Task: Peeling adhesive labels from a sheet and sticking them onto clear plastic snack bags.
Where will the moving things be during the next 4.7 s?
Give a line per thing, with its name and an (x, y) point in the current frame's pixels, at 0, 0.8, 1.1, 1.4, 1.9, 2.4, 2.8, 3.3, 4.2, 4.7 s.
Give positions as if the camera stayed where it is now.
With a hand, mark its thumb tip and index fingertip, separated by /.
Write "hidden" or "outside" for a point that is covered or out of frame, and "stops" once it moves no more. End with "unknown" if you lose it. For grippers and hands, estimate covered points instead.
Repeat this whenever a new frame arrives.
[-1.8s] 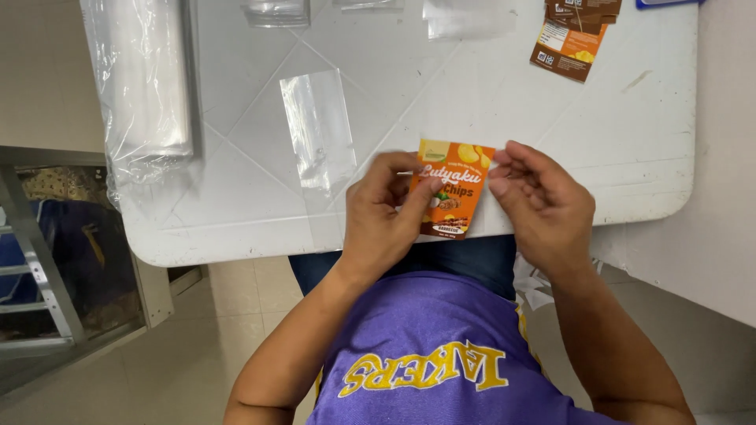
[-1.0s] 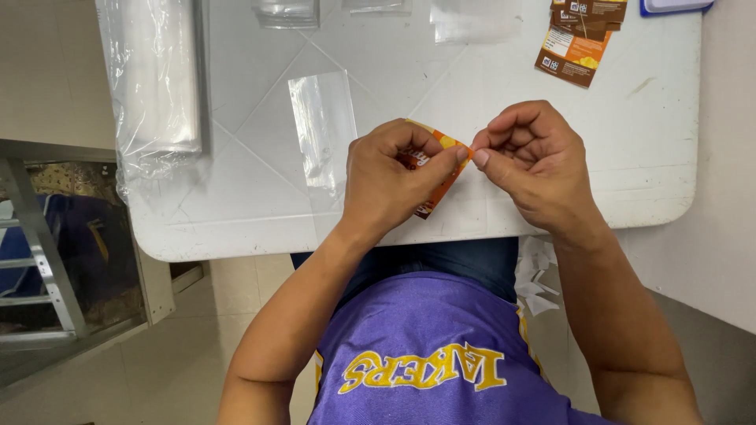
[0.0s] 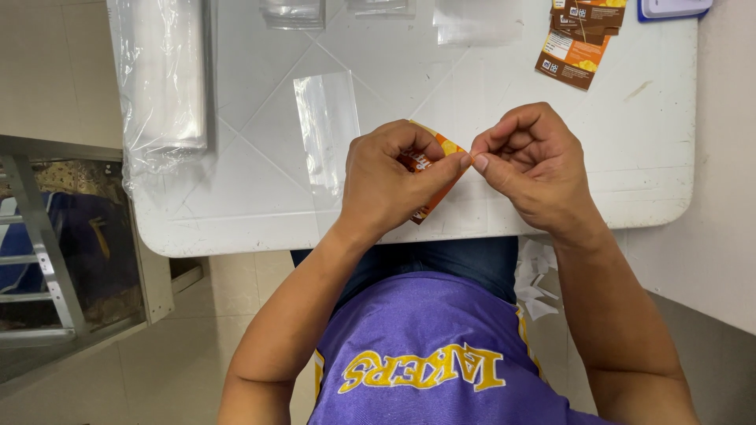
orange taro chips label: (430, 168) (428, 159) (428, 156) (429, 156) (429, 157) (429, 155) (429, 154) (432, 155) (434, 125) (437, 122)
left hand: (462, 156)/(441, 159) (459, 155)/(438, 161) (461, 152)/(438, 160) (462, 149)/(439, 160) (459, 147)/(438, 161) (461, 148)/(438, 159) (462, 146)/(439, 158) (465, 151)/(441, 155) (462, 154)/(466, 158) (462, 153)/(462, 162)
right hand: (478, 159)/(498, 133) (474, 157)/(503, 136) (475, 155)/(503, 135) (475, 152)/(500, 137) (478, 153)/(503, 139) (476, 155)/(507, 136) (476, 152)/(505, 136) (479, 155)/(509, 137) (478, 150)/(504, 146) (480, 151)/(504, 149)

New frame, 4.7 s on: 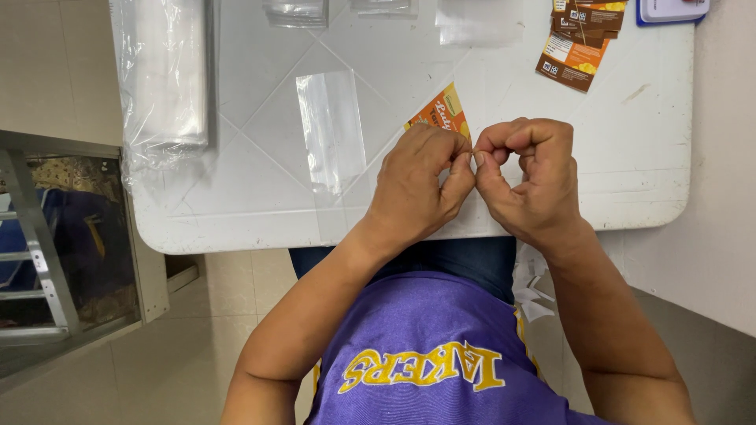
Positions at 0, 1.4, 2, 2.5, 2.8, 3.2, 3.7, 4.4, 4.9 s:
orange taro chips label: (441, 120) (450, 157) (465, 148) (462, 135) stops
white label backing paper: hidden (461, 152) (427, 129) hidden hidden hidden hidden hidden hidden
left hand: (464, 151)/(464, 160) (455, 156)/(459, 156) (444, 146)/(429, 50) (444, 153)/(446, 89) (445, 146)/(444, 135) (450, 164)/(448, 136) (447, 169)/(447, 140) stops
right hand: (482, 150)/(506, 147) (462, 212)/(439, 167) (473, 153)/(469, 145) (464, 149)/(495, 153) (474, 152)/(494, 152) stops

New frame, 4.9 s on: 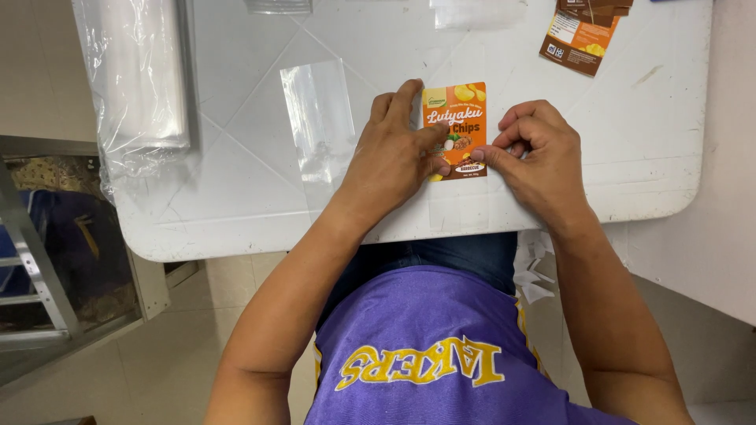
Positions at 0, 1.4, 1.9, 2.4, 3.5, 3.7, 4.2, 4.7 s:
orange taro chips label: (455, 131) (455, 131) (454, 135) (456, 135) (450, 134) (457, 137) (461, 142) outside
clear plastic snack bag: (456, 161) (456, 161) (456, 161) (456, 161) (456, 161) (456, 161) (463, 160) outside
white label backing paper: hidden hidden hidden hidden (546, 295) (561, 336) hidden hidden
left hand: (450, 168)/(447, 128) (449, 167)/(447, 129) (444, 164)/(444, 133) (405, 145)/(431, 83) (521, 284)/(537, 282) (536, 323)/(553, 312) (478, 235)/(477, 200) outside
right hand: (472, 147)/(497, 146) (476, 144)/(499, 141) (483, 70)/(509, 70) (472, 105)/(465, 93) (430, 176)/(461, 97) (437, 175)/(463, 99) (485, 127)/(474, 112) (544, 92)/(533, 83)

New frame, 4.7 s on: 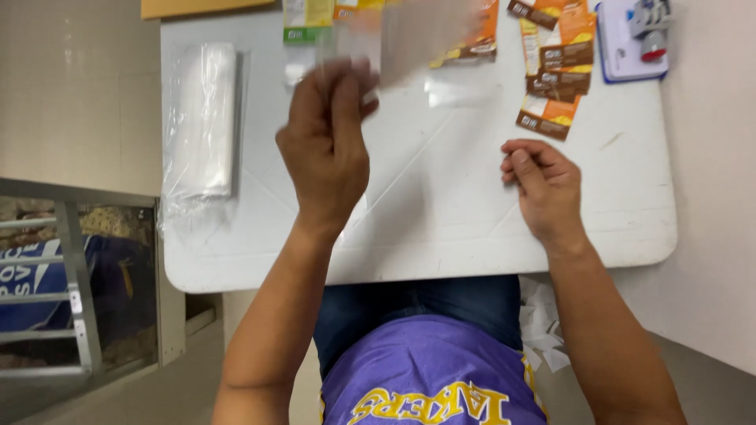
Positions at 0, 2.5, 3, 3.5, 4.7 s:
orange taro chips label: (455, 24) (434, 19) (434, 19) hidden hidden
clear plastic snack bag: (419, 41) (435, 30) (435, 30) hidden hidden
left hand: (354, 86)/(364, 70) (323, 215)/(310, 194) (325, 223)/(309, 200) (325, 269)/(324, 248) (381, 200)/(368, 208)
right hand: (516, 152)/(508, 146) outside unknown

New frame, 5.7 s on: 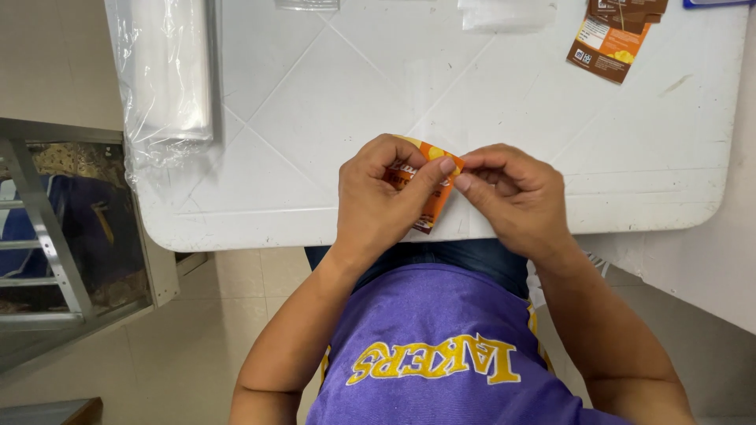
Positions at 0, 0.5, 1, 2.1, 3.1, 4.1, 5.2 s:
orange taro chips label: (425, 182) (425, 185) (427, 181) (429, 173) (429, 172) (431, 153) (428, 133)
left hand: (448, 162)/(427, 167) (456, 172)/(426, 172) (460, 172)/(428, 171) (464, 166)/(429, 175) (462, 167)/(427, 173) (461, 155)/(443, 144) (466, 168)/(463, 173)
right hand: (459, 179)/(461, 160) (473, 174)/(486, 156) (474, 174)/(490, 160) (479, 170)/(509, 150) (478, 171)/(508, 152) (485, 165)/(524, 146) (483, 168)/(528, 162)

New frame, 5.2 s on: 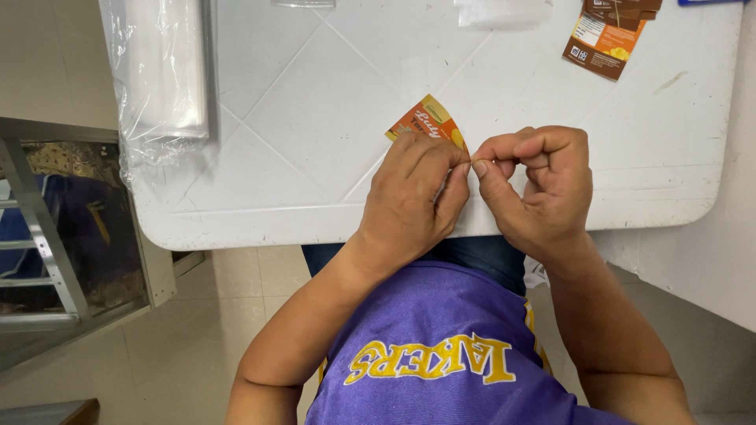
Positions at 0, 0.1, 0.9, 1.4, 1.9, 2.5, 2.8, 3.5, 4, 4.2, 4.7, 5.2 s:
orange taro chips label: (425, 129) (424, 129) (419, 131) (433, 136) (444, 178) (454, 152) (441, 139) stops
left hand: (463, 163)/(460, 169) (463, 164)/(459, 169) (461, 164)/(459, 171) (464, 170)/(463, 180) (437, 166)/(442, 168) (437, 154)/(422, 77) (423, 134)/(414, 89) (434, 169)/(425, 135) (432, 169)/(423, 132) (434, 169)/(424, 127) stops
right hand: (480, 164)/(525, 157) (479, 165)/(523, 159) (476, 165)/(511, 157) (482, 165)/(517, 152) (453, 220)/(433, 181) (465, 163)/(461, 156) (450, 153)/(464, 152) (455, 158)/(480, 157) stops

